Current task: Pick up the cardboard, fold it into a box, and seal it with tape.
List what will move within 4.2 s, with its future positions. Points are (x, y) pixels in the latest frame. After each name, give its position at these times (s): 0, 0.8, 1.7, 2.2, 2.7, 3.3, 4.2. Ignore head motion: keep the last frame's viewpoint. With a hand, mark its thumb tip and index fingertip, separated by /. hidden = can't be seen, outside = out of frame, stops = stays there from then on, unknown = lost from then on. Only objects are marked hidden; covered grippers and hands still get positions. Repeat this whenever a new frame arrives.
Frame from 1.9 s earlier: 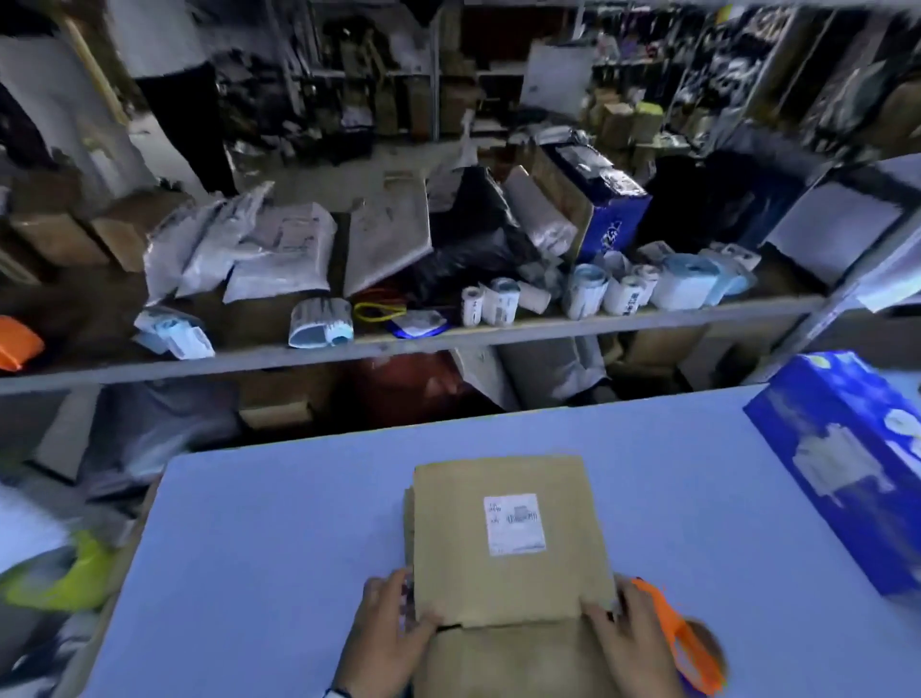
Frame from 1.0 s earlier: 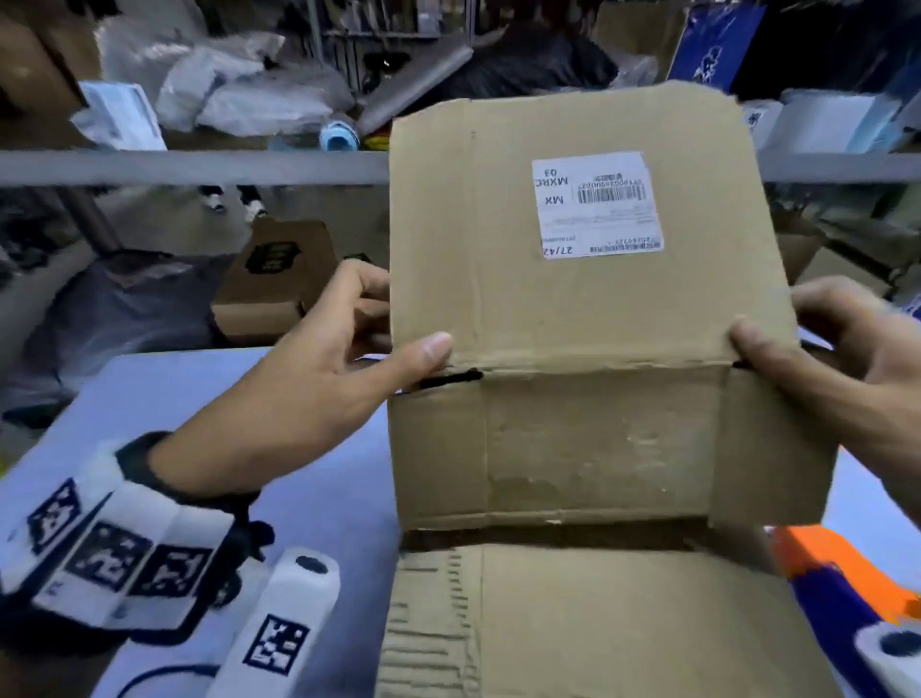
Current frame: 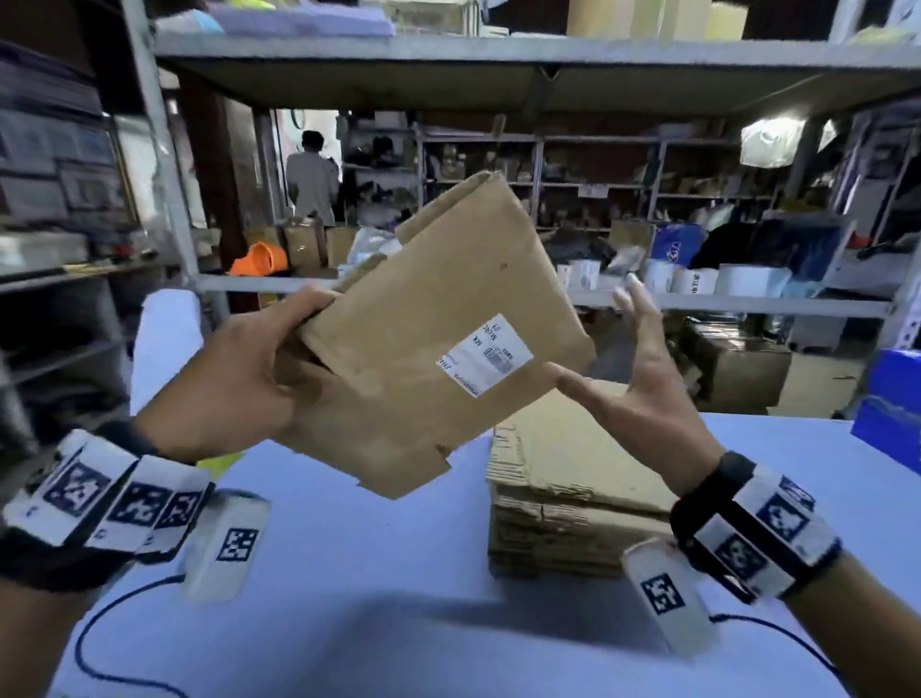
brown cardboard box with white shipping label: (432, 338) (345, 404) (399, 461) (402, 468) (401, 466) (398, 467) (404, 483)
left hand: (318, 393)/(363, 319) (216, 348)/(174, 299) (317, 388)/(319, 375) (324, 398)/(317, 390) (328, 393)/(344, 385) (329, 402)/(350, 396) (340, 429)/(359, 409)
right hand: (552, 368)/(616, 278) (436, 361)/(436, 345) (484, 394)/(491, 366) (467, 391)/(463, 372) (486, 380)/(443, 370) (465, 389)/(438, 363) (453, 412)/(448, 411)

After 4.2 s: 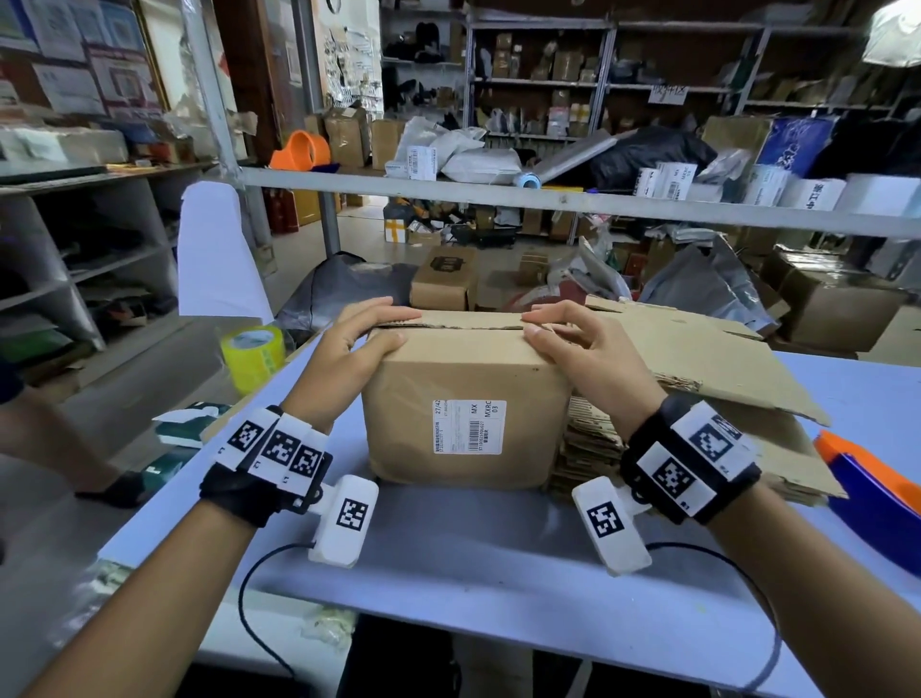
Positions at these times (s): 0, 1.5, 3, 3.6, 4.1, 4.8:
brown cardboard box with white shipping label: (468, 399) (480, 410) (521, 443) (585, 447) (576, 444) (584, 459)
blue and orange tape dispenser: (875, 496) (912, 368) (665, 255) (642, 266) (602, 266) (630, 270)
left hand: (399, 335)/(420, 315) (400, 333)/(427, 313) (461, 434)/(445, 337) (545, 448)/(521, 349) (528, 405)/(535, 352) (480, 297)/(496, 322)
right hand: (527, 325)/(522, 323) (898, 350)/outside (540, 198)/(542, 261) (608, 227)/(608, 280) (567, 238)/(573, 287) (571, 242)/(569, 280)

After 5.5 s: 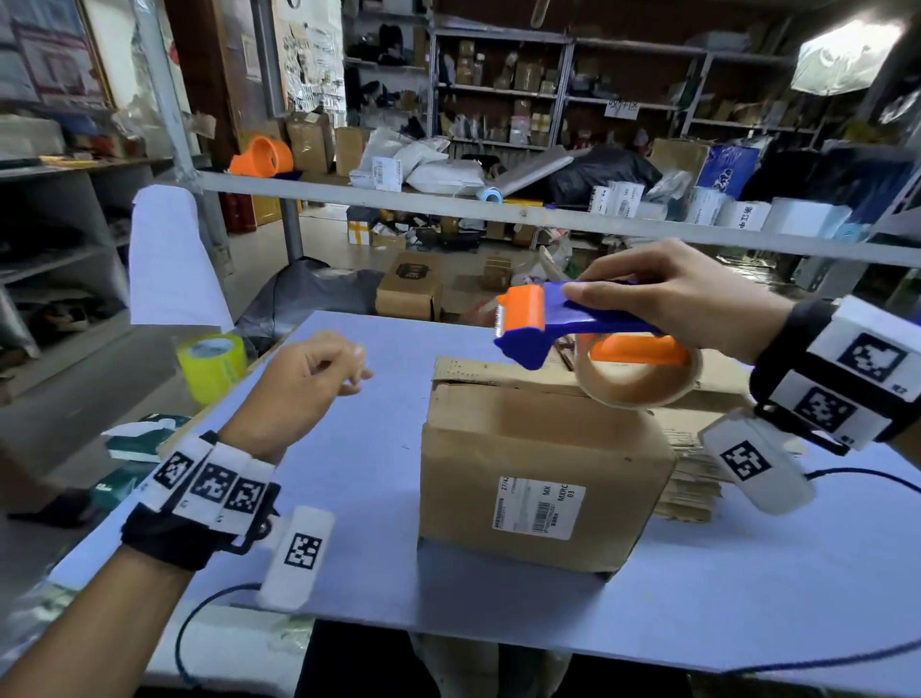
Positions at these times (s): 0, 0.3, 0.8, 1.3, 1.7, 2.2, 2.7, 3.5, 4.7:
brown cardboard box with white shipping label: (540, 468) (540, 468) (540, 468) (540, 468) (544, 473) (529, 464) (518, 465) (553, 469) (552, 481)
blue and orange tape dispenser: (597, 328) (608, 336) (606, 336) (610, 337) (612, 335) (593, 335) (584, 335) (625, 358) (743, 439)
left hand: (360, 344)/(354, 384) (385, 387)/(383, 425) (377, 385)/(377, 427) (424, 407)/(413, 437) (426, 420)/(423, 421) (438, 351)/(435, 332) (430, 358)/(457, 336) (454, 366)/(480, 345) (444, 402)/(461, 376)
right hand: (563, 285)/(568, 311) (588, 287)/(574, 303) (595, 286)/(579, 306) (600, 287)/(585, 308) (596, 285)/(582, 309) (563, 286)/(564, 314) (553, 286)/(555, 314) (572, 309)/(582, 333) (709, 398)/(692, 408)

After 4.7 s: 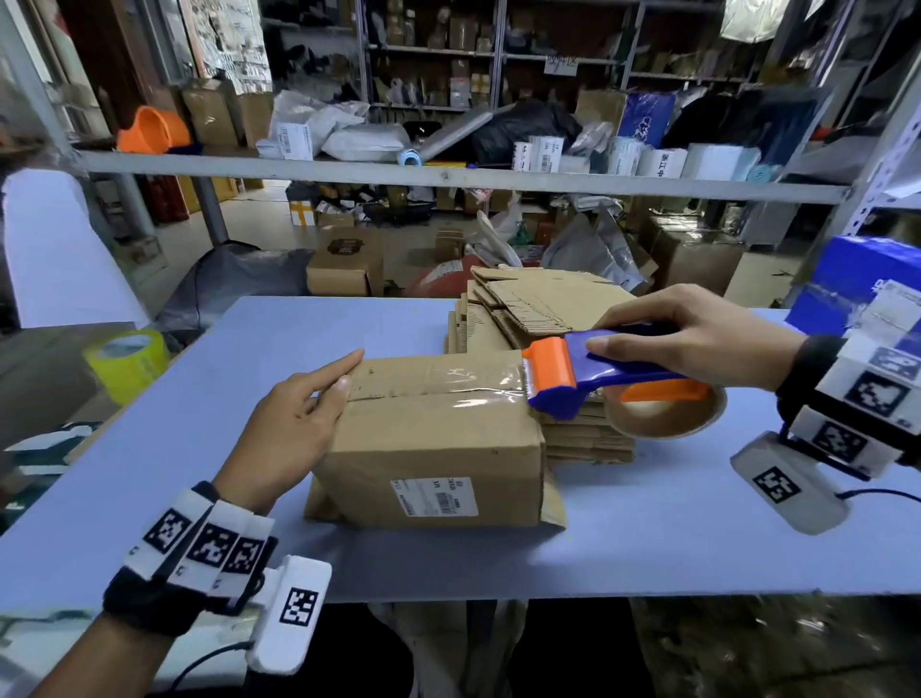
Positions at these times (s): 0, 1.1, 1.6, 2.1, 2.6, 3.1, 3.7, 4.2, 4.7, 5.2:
brown cardboard box with white shipping label: (435, 439) (281, 443) (287, 445) (291, 446) (285, 448) (281, 453) (284, 456) (285, 449) (271, 437) (254, 388)
blue and orange tape dispenser: (622, 377) (456, 395) (525, 386) (491, 420) (459, 424) (477, 478) (513, 506) stops
left hand: (348, 375)/(366, 346) (377, 427)/(363, 368) (373, 446)/(359, 372) (374, 448)/(361, 374) (377, 448)/(362, 375) (379, 448)/(360, 378) (382, 441)/(362, 371) (225, 398)/(228, 361) (206, 376)/(229, 398) (190, 343)/(185, 334)
right hand: (597, 342)/(588, 354) (451, 355)/(458, 373) (512, 342)/(516, 355) (456, 394)/(489, 403) (419, 397)/(453, 404) (463, 450)/(477, 446) (445, 445)/(452, 394) (361, 390)/(394, 367) (350, 381)/(348, 389) (341, 351)/(375, 321)

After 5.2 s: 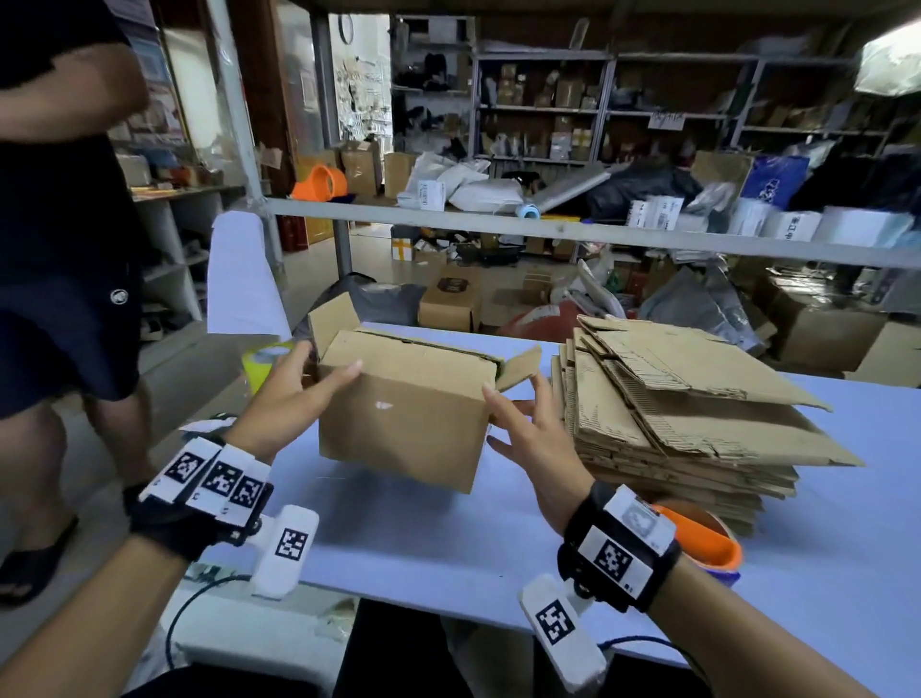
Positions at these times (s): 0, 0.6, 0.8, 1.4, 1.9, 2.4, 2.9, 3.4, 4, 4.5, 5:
brown cardboard box with white shipping label: (410, 406) (438, 421) (441, 425) (395, 371) (355, 312) (362, 304) (368, 302) (377, 303) stops
plain brown cardboard box with torn flap: (691, 363) (691, 363) (691, 363) (691, 363) (691, 363) (691, 363) (691, 363) (691, 363) (667, 362) (678, 339) (541, 284)
left hand: (361, 361)/(353, 353) (441, 376)/(431, 344) (461, 392)/(457, 372) (378, 317)/(380, 336) (347, 333)/(331, 318) (349, 338)/(335, 313) (364, 337)/(345, 317) (361, 327)/(339, 307) (626, 351)/(613, 346) (644, 316)/(632, 308) (456, 266)/(450, 197)
right hand: (483, 383)/(507, 359) (491, 392)/(472, 400) (493, 401)/(453, 405) (424, 373)/(431, 319) (359, 332)/(378, 335) (369, 344)/(381, 323) (376, 343)/(388, 330) (381, 316)/(398, 301) (772, 364)/(808, 363) (790, 361)/(794, 358) (687, 289)/(792, 222)

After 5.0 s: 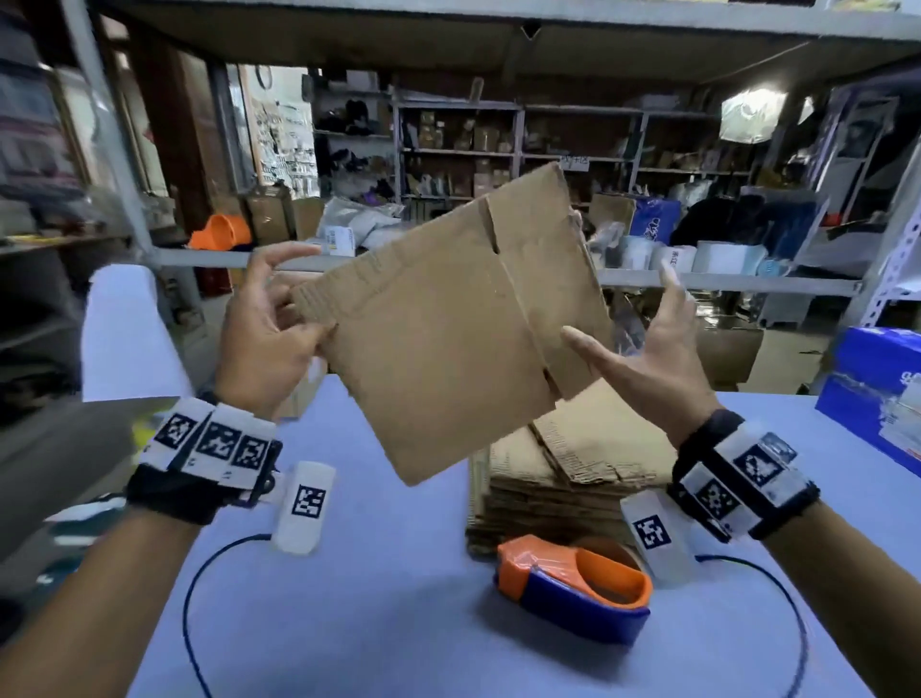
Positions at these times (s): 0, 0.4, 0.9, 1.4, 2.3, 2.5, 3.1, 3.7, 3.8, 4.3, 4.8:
plain brown cardboard box with torn flap: (453, 324) (314, 408) (312, 501) (320, 515) (340, 511) (344, 521) (357, 527) (353, 535) (348, 535) (337, 533) (337, 533)
blue and orange tape dispenser: (574, 589) (574, 589) (574, 589) (574, 589) (574, 589) (574, 589) (549, 565) (408, 356) (380, 368) (359, 382) (358, 397)
left hand: (337, 322)/(322, 254) (190, 361)/(174, 299) (248, 406)/(253, 396) (279, 457)/(266, 380) (277, 469)/(317, 443) (287, 467)/(315, 446) (295, 464)/(325, 444) (298, 458)/(328, 449) (272, 419)/(326, 442) (272, 359)/(309, 373) (257, 378)/(261, 424)
right hand: (565, 332)/(651, 265) (405, 347)/(449, 295) (409, 389)/(377, 393) (389, 445)/(411, 374) (419, 433)/(399, 416) (487, 469)/(490, 460) (544, 582)/(552, 521) (427, 327)/(425, 337) (379, 324)/(388, 351) (342, 331)/(365, 371) (333, 348)/(372, 388)

